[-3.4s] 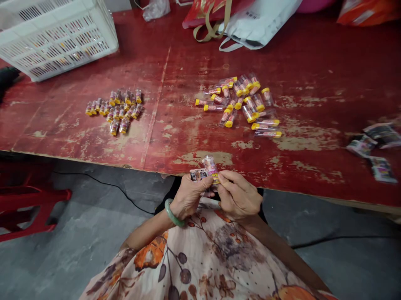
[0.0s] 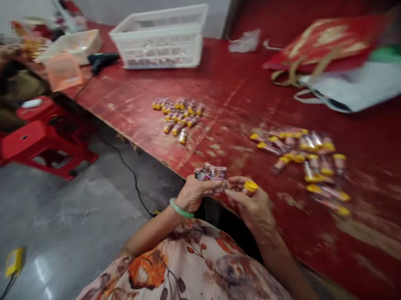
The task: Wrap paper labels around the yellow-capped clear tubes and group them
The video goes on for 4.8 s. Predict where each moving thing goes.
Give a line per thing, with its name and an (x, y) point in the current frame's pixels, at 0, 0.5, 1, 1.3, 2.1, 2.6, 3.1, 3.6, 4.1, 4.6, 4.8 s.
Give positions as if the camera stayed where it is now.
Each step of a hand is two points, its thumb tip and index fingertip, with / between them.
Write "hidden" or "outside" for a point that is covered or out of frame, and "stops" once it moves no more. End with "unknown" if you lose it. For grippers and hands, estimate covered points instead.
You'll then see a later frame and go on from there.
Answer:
stack of printed labels: (210, 173) (240, 178) (253, 183) (254, 183) (249, 186) (253, 184) (248, 182) (247, 181) (248, 182) (251, 183) (247, 184)
yellow-capped clear tube: (248, 188) (261, 212) (294, 221) (302, 233) (286, 221) (276, 217) (277, 217) (274, 214) (272, 209) (265, 205) (268, 202)
left hand: (228, 182)/(224, 177) (258, 184)/(244, 180) (271, 187)/(258, 188) (272, 188)/(259, 187) (265, 185)/(257, 188) (275, 193)/(261, 190) (266, 187)/(255, 186) (264, 185)/(255, 183) (270, 194)/(259, 191) (269, 196)/(259, 194) (270, 195)/(261, 195)
right hand: (231, 192)/(233, 184) (257, 217)/(263, 207) (281, 220)/(301, 217) (281, 224)/(306, 227) (273, 217)/(295, 219) (262, 213)/(283, 216) (265, 217)/(280, 217) (263, 216)/(269, 214) (261, 209)/(280, 211) (255, 215)/(273, 204) (262, 214)/(275, 205)

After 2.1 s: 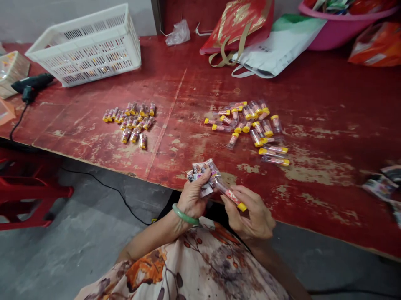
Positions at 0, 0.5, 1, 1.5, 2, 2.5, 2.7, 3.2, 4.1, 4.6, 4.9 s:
yellow-capped clear tube: (231, 196) (225, 195) (225, 195) (222, 193) (220, 189) (216, 187) (216, 183) (216, 186) (218, 182) stops
left hand: (212, 168)/(210, 173) (216, 174)/(212, 174) (209, 171)/(207, 171) (207, 170)/(205, 169) (214, 176)/(210, 176) (213, 179)/(211, 178) (214, 178)/(212, 178) (213, 178)/(212, 179) (222, 187)/(217, 182) stops
right hand: (224, 196)/(233, 192) (218, 194)/(226, 192) (219, 198)/(225, 194) (218, 197)/(218, 195) (215, 191)/(224, 189) (212, 199)/(221, 184) (215, 196)/(220, 185) (217, 197)/(221, 186) (212, 195)/(223, 187) (217, 195)/(222, 189) (226, 196)/(223, 189)

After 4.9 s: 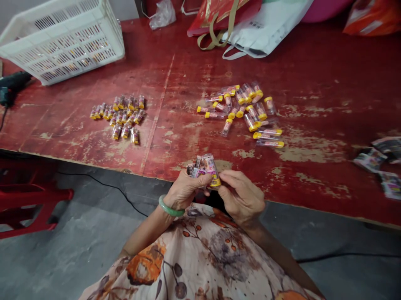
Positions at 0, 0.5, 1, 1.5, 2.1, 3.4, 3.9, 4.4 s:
stack of printed labels: (195, 169) (195, 172) (194, 172) (195, 173) (193, 175) (133, 155) (117, 141) (134, 166)
yellow-capped clear tube: (212, 171) (213, 170) (212, 171) (213, 175) (209, 176) (144, 146) (138, 136) (138, 136)
yellow-capped clear tube: (227, 127) (227, 127) (227, 127) (227, 127) (227, 127) (227, 127) (219, 141) (209, 161)
left hand: (214, 175)/(212, 174) (217, 180)/(213, 177) (213, 179)/(213, 174) (212, 180)/(212, 177) (210, 185)/(208, 180) (145, 152)/(144, 155) (132, 143)/(122, 139) (135, 154)/(143, 156)
right hand: (221, 184)/(217, 177) (221, 187)/(217, 182) (215, 187)/(223, 161) (212, 189)/(214, 162) (210, 190)/(213, 164) (231, 140)/(223, 132) unknown

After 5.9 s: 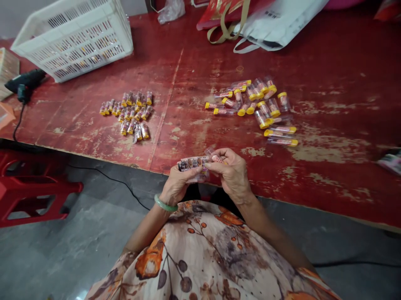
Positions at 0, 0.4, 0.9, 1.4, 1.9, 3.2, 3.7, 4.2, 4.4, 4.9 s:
stack of printed labels: (193, 165) (184, 163) (188, 169) (187, 167) (189, 166) (190, 170) (123, 144) (123, 133) (114, 140) (121, 156)
yellow-capped clear tube: (216, 159) (224, 183) (216, 183) (213, 181) (211, 178) (205, 170) (134, 151) (132, 136) stops
single printed label: (136, 138) (136, 138) (136, 138) (136, 138) (136, 138) (136, 138) hidden hidden hidden (126, 136)
left hand: (204, 168)/(204, 160) (199, 163)/(193, 159) (201, 164)/(196, 164) (199, 160)/(195, 164) (204, 166)/(200, 165) (207, 174)/(206, 169) (140, 145)/(136, 148) (133, 133)/(124, 136) (123, 133)/(125, 140) (126, 149)/(127, 150)
right hand: (205, 164)/(213, 157) (221, 186)/(219, 178) (212, 183)/(216, 178) (212, 183)/(212, 178) (206, 182)/(210, 174) (215, 181)/(211, 178) (212, 181)/(210, 179) (181, 153)/(176, 153) (143, 141)/(142, 144) (134, 142)/(138, 144)

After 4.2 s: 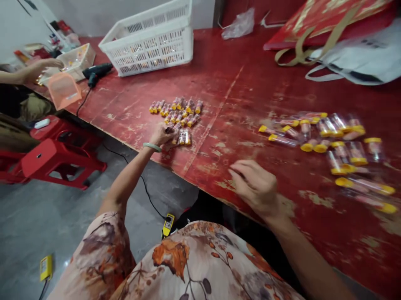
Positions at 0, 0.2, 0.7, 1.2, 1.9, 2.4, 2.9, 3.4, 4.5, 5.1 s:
stack of printed labels: (169, 131) (159, 136) (161, 152) (173, 165) (228, 169) (243, 165) (262, 183) (256, 178) (255, 179) (243, 176)
yellow-capped clear tube: (371, 202) (371, 202) (371, 202) (371, 202) (371, 202) (371, 202) (366, 199) (308, 223) (280, 210) (277, 206)
single printed label: hidden hidden (180, 137) (185, 150) (256, 158) hidden hidden hidden hidden hidden
left hand: (177, 134)/(169, 135) (169, 131)/(168, 138) (167, 147)/(168, 148) (177, 151)/(182, 158) (238, 162)/(236, 166) (258, 167)/(248, 162) (288, 188)/(270, 179) (279, 178)/(260, 178) (280, 186)/(265, 184) (264, 173)/(253, 176)
right hand: (235, 172)/(229, 170) (190, 145)/(187, 147) (178, 143)/(180, 146) (194, 161)/(190, 161) (256, 169)/(259, 173) (338, 199)/(333, 196) (357, 204)/(377, 206) (305, 228)/(314, 220) (271, 215)/(276, 213) (271, 215)/(275, 216)

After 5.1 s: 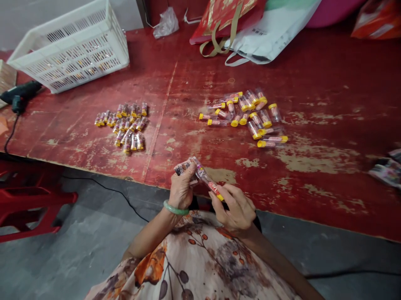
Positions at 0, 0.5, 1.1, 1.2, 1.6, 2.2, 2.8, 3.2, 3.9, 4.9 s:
stack of printed labels: (185, 168) (186, 170) (184, 170) (185, 170) (184, 172) (182, 172) (184, 172) (185, 176) (186, 176) (191, 183)
left hand: (195, 162)/(195, 165) (196, 163)/(196, 168) (196, 163)/(194, 169) (196, 164)/(195, 170) (196, 166)/(195, 170) (194, 167)/(192, 169) (195, 168)/(194, 172) (197, 173)/(196, 175) (199, 174)/(199, 175) (206, 186)/(206, 185)

